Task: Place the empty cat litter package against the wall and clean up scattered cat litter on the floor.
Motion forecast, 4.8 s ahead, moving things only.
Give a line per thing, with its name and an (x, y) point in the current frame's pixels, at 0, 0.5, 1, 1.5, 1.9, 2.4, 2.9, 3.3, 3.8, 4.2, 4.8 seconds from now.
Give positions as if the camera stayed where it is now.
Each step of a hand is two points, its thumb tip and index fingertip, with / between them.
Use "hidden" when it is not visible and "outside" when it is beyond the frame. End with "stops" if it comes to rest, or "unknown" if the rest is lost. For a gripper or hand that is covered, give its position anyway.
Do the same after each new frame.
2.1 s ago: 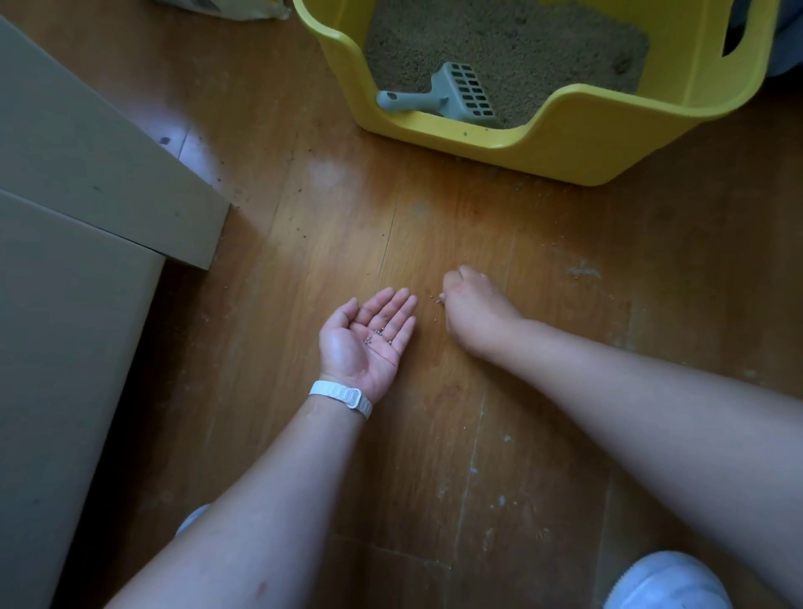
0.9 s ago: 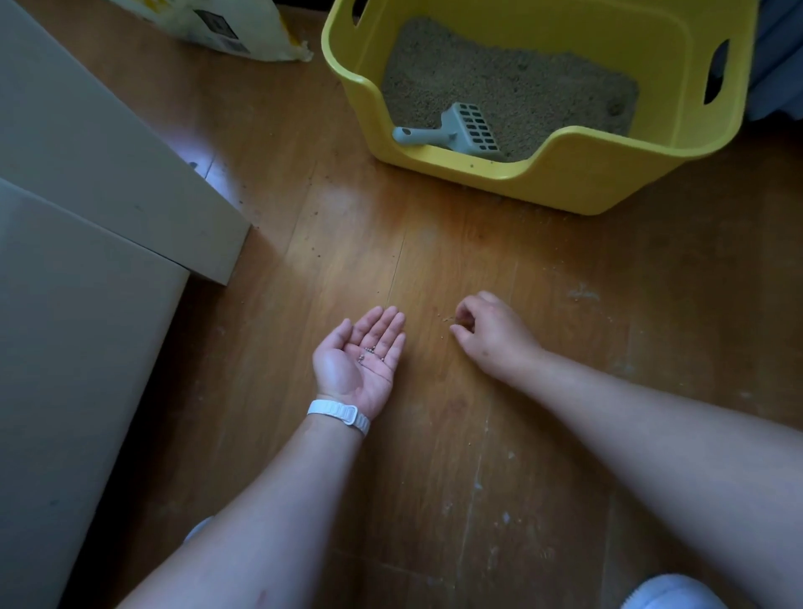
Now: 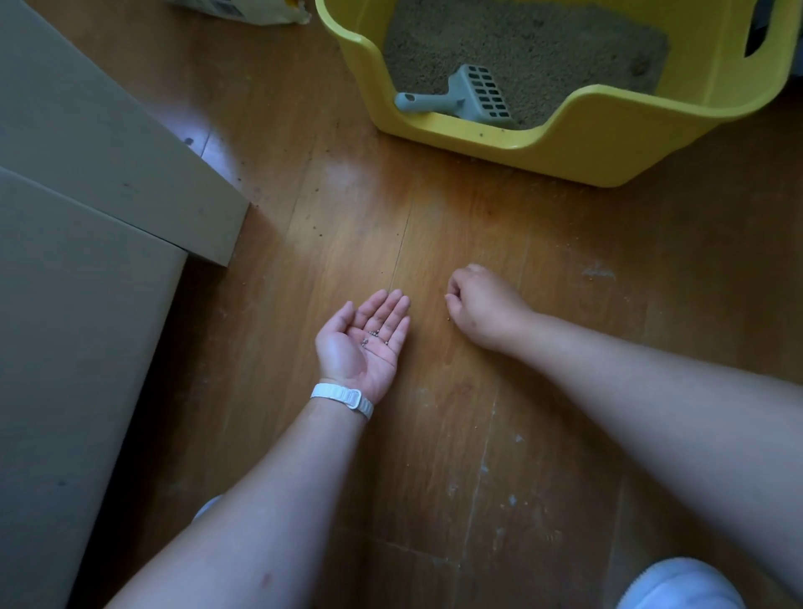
left hand: (359, 306)/(391, 295) (369, 290)/(406, 284) (352, 302)/(388, 293) (359, 307)/(396, 301) (359, 306)/(395, 301) (365, 306)/(404, 301) (374, 301)/(414, 296) (361, 304)/(398, 296) (360, 310)/(396, 304) (358, 312)/(392, 304) (366, 302)/(403, 294)
right hand: (446, 290)/(449, 295) (386, 321)/(384, 320) (458, 293)/(459, 292) (444, 293)/(445, 293) (442, 290)/(442, 290) (453, 288)/(454, 293) (380, 328)/(374, 332) (450, 305)/(451, 305) (444, 316)/(447, 317) (420, 316)/(425, 317) (458, 297)/(455, 296)

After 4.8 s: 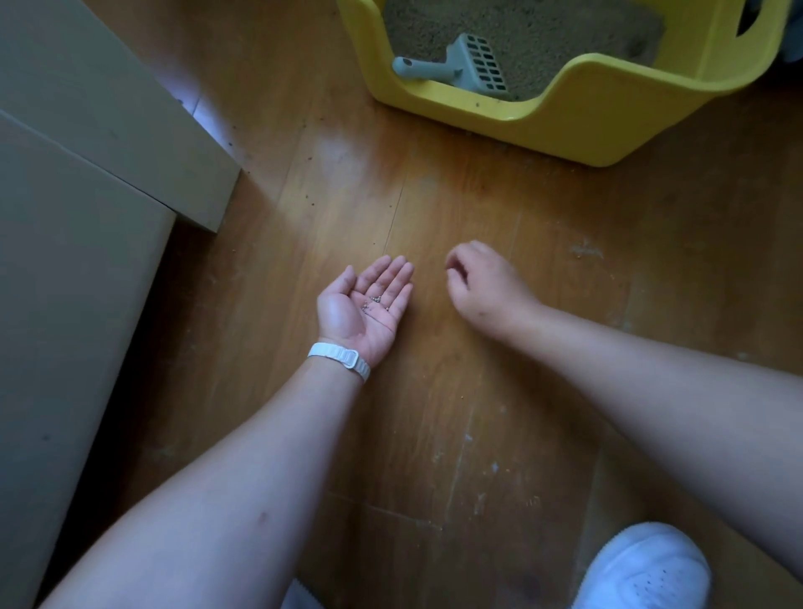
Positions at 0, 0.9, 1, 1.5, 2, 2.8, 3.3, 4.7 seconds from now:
small bunch of cat litter granules: (373, 303) (373, 307) (377, 305) (378, 297) (362, 312) (373, 307) (364, 317) (363, 318)
left hand: (358, 270)/(395, 263) (361, 274)/(397, 269) (364, 271)/(402, 266) (365, 264)/(401, 256) (349, 279)/(383, 272) (364, 268)/(397, 261) (355, 287)/(388, 280) (352, 286)/(386, 281)
right hand: (449, 267)/(446, 267) (448, 268)/(450, 273) (433, 272)/(434, 277) (446, 258)/(445, 264) (444, 269)/(447, 267) (381, 295)/(379, 297) (450, 287)/(453, 283) (440, 263)/(438, 260)

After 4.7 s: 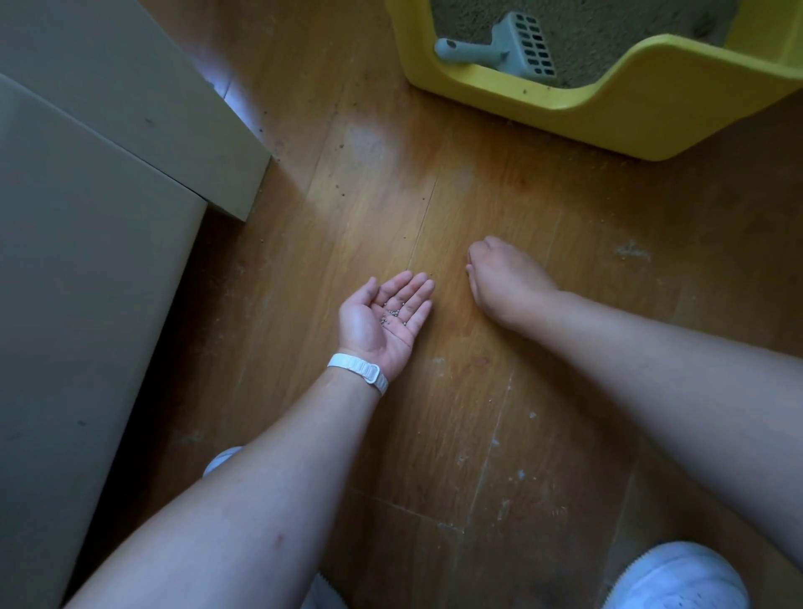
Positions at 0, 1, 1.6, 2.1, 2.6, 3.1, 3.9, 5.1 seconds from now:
small bunch of cat litter granules: (391, 315) (412, 308) (406, 306) (400, 313) (403, 310) (401, 316) (418, 305) (483, 60)
left hand: (382, 282)/(417, 278) (400, 274)/(426, 275) (396, 274)/(432, 269) (391, 278)/(426, 275) (391, 275)/(428, 272) (390, 281)/(428, 279) (407, 270)/(443, 269) outside
right hand: (473, 260)/(471, 257) (416, 279)/(417, 276) (492, 260)/(494, 258) (482, 264)/(482, 266) (475, 262)/(481, 262) (485, 266)/(482, 259) (438, 299)/(423, 291) outside

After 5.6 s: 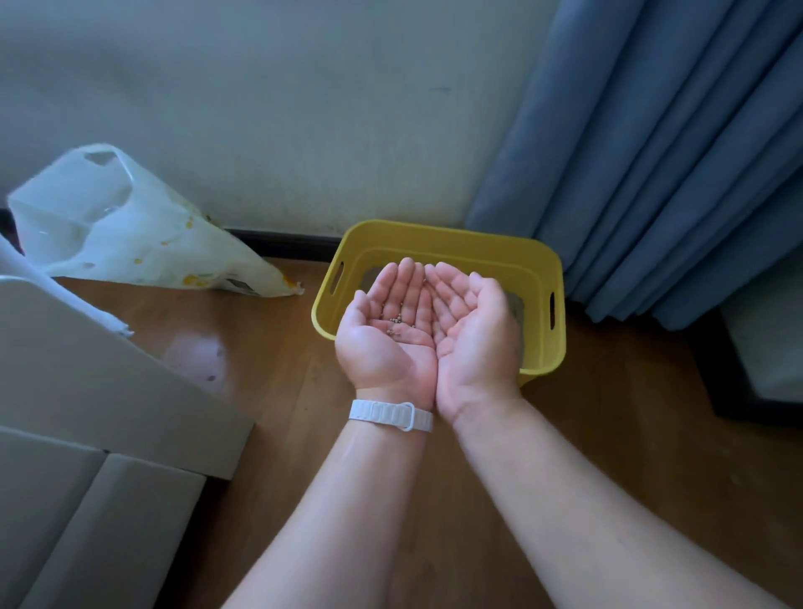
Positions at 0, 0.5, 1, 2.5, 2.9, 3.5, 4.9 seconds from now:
small bunch of cat litter granules: (394, 321) outside hidden hidden hidden hidden hidden
left hand: (368, 295)/(402, 269) outside unknown
right hand: (467, 280)/(432, 264) outside unknown

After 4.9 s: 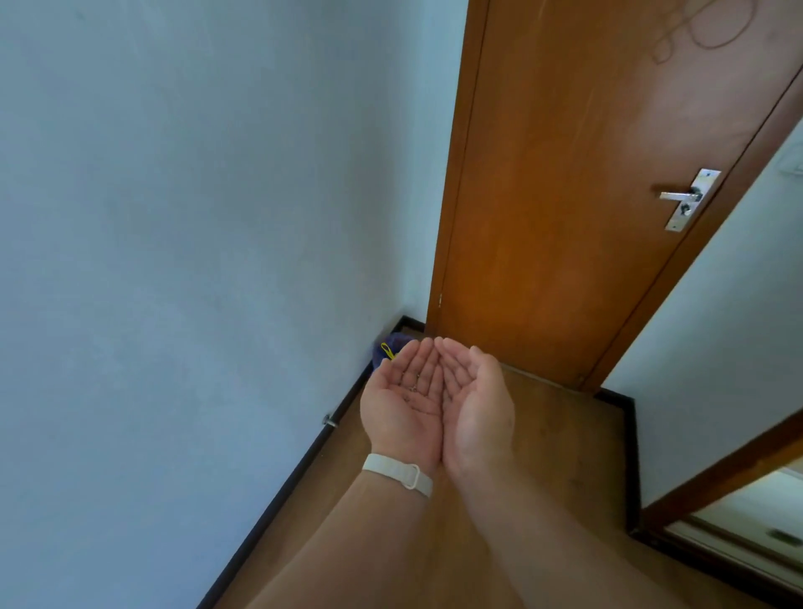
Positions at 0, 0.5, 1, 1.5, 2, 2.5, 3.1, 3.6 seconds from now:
small bunch of cat litter granules: (413, 389) (435, 310) (462, 251) (425, 252) (408, 261) (405, 287) hidden hidden
left hand: (400, 362)/(427, 345) (427, 291)/(444, 285) (454, 236)/(466, 232) (420, 240)/(429, 238) (403, 253)/(413, 250) (400, 280)/(408, 277) (389, 339)/(393, 338) (400, 343)/(395, 340)
right hand: (469, 351)/(438, 338) (473, 283)/(453, 275) (490, 228)/(474, 225) (445, 231)/(432, 231) (424, 243)/(413, 245) (418, 274)/(409, 276) (408, 331)/(407, 332) (407, 339)/(408, 338)

